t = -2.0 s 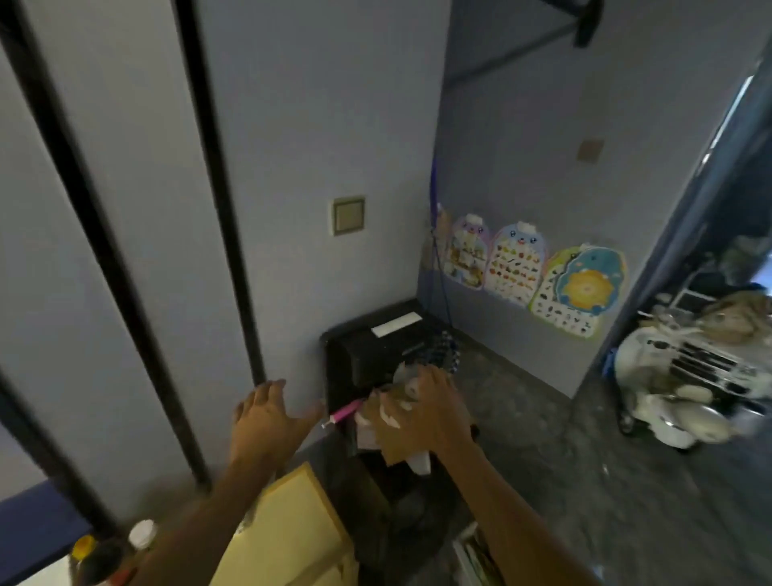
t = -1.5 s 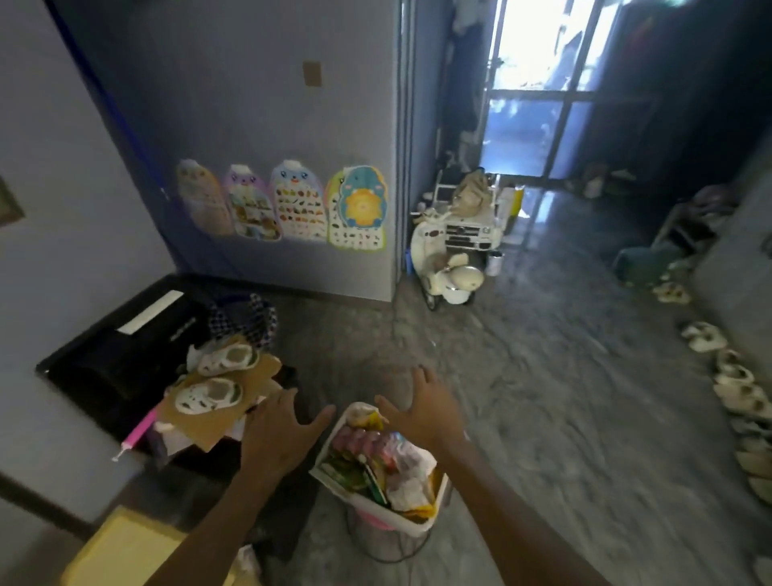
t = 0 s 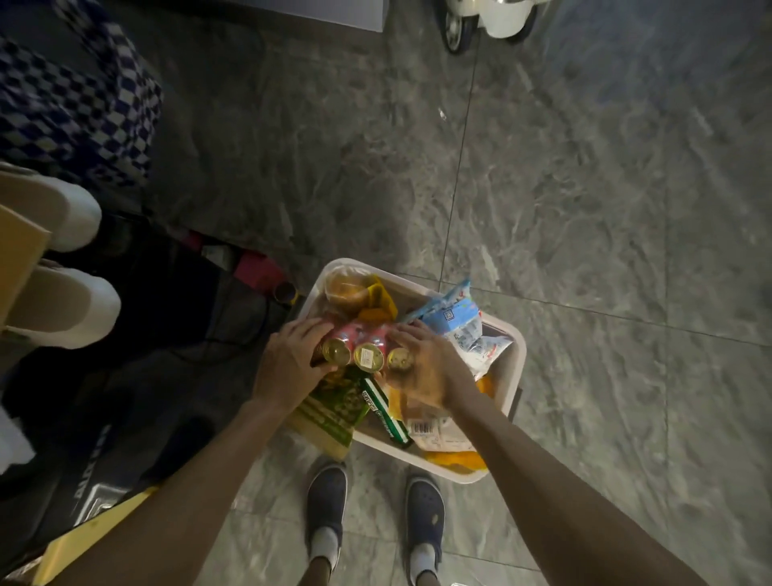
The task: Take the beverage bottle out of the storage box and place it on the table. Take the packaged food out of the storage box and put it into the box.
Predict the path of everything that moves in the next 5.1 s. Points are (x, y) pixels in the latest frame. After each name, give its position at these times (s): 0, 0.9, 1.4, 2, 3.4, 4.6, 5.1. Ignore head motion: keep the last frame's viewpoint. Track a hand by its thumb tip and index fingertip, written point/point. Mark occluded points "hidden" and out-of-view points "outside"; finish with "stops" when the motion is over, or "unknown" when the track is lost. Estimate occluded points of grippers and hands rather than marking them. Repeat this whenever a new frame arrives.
four-pack of pink drink bottles: (368, 349) (419, 314) hidden hidden outside outside outside
left hand: (337, 370)/(329, 322) (330, 405)/(281, 268) unknown
right hand: (381, 379)/(389, 330) (517, 440)/(585, 297) unknown

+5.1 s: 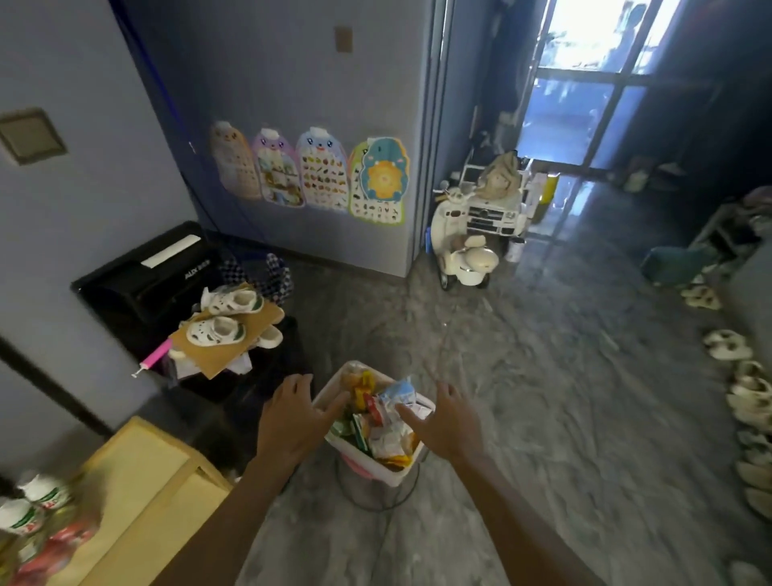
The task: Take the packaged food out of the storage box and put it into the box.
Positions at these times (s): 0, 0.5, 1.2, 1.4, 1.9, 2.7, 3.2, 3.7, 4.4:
blue and white snack bag: (399, 399) (399, 399) (396, 397) (398, 385) (403, 311) (102, 334) outside outside outside
clear and yellow pastry packet with white label: (391, 446) (391, 446) (398, 455) (397, 443) (385, 361) (24, 409) outside outside outside
left hand: (349, 388)/(310, 376) (384, 394)/(363, 389) (395, 456)/(394, 431) (388, 443)/(393, 424) (380, 360)/(368, 344) (13, 430)/outside outside outside outside
right hand: (397, 400)/(432, 383) (395, 383)/(424, 383) (393, 409)/(405, 394) (394, 400)/(408, 384) (401, 330)/(418, 308) (110, 365)/(123, 314) outside outside outside

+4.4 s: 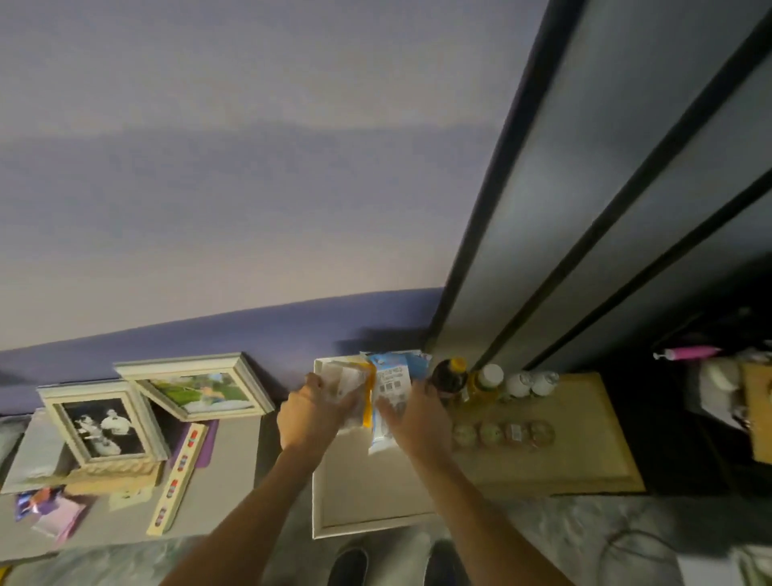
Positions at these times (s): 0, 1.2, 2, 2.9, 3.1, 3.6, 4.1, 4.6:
blue and white snack bag: (393, 387) (376, 410) stops
left hand: (365, 382)/(322, 386) (623, 459)/(575, 368) outside outside outside/(741, 542) outside/(760, 565) outside outside
right hand: (379, 393)/(412, 380) (722, 531)/outside outside outside outside outside outside outside

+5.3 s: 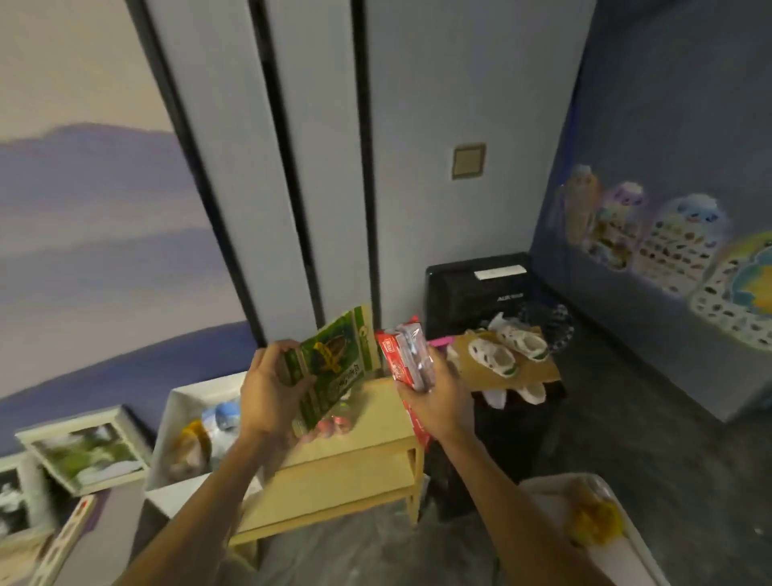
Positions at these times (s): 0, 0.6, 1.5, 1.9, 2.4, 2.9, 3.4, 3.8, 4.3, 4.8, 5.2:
large green snack bag: (332, 365) (126, 388) (186, 434) (182, 428) (189, 438) stops
red and silver snack packet: (408, 362) (200, 371) (232, 425) (225, 422) (230, 437) stops
clear and yellow pastry packet: (596, 510) (596, 510) (596, 510) (596, 510) (596, 510) (596, 510) (596, 510) (596, 510) (596, 510) (585, 500) (569, 514)
left hand: (313, 380)/(299, 349) (109, 403)/(88, 378) (183, 462)/(157, 453) (175, 442)/(155, 443) (199, 352)/(187, 338) (341, 395)/(345, 354) (545, 529)/(527, 454) (635, 571)/(587, 496) (641, 480)/(606, 465) (601, 490)/(560, 469) (599, 535)/(573, 506)
right hand: (393, 381)/(421, 348) (168, 385)/(207, 350) (208, 436)/(239, 401) (196, 419)/(219, 398) (249, 351)/(296, 327) (406, 441)/(486, 442) outside outside (660, 517)/(711, 530) (595, 484)/(604, 473) (579, 506)/(580, 483)

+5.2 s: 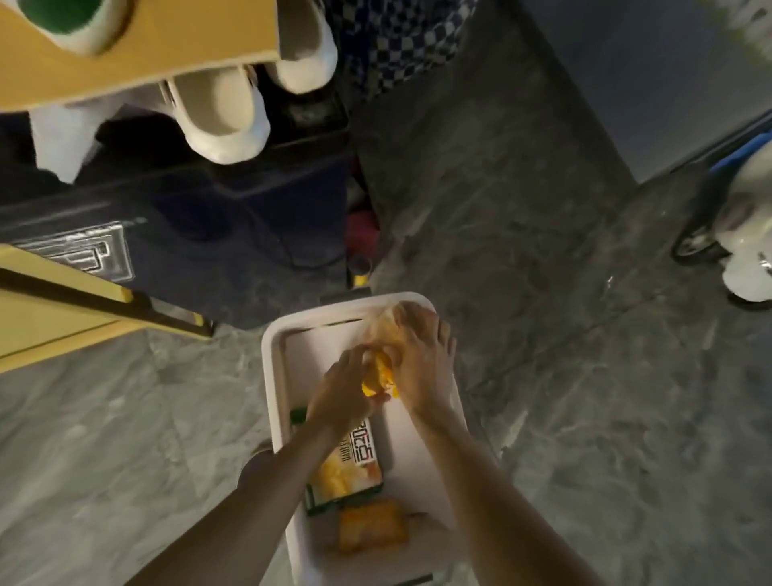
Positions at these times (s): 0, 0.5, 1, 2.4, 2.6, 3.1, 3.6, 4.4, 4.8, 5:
small orange snack packet: (376, 375) (377, 348) hidden hidden hidden hidden hidden hidden hidden hidden
clear and yellow pastry packet: (391, 333) (416, 323) (515, 131) hidden hidden hidden hidden hidden hidden hidden
left hand: (398, 394)/(375, 347) (385, 365)/(369, 334) unknown
right hand: (385, 346)/(398, 310) (418, 336)/(417, 302) outside unknown

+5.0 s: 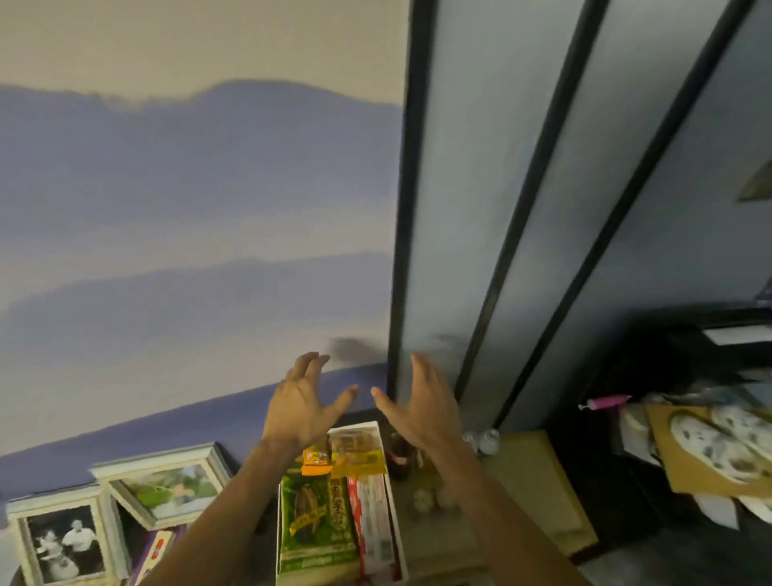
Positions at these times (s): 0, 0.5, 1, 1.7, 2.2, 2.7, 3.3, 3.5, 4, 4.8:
left hand: (359, 383)/(328, 353) (542, 474)/(476, 396) outside outside outside outside outside outside outside outside
right hand: (372, 385)/(415, 347) (649, 540)/(764, 525) unknown

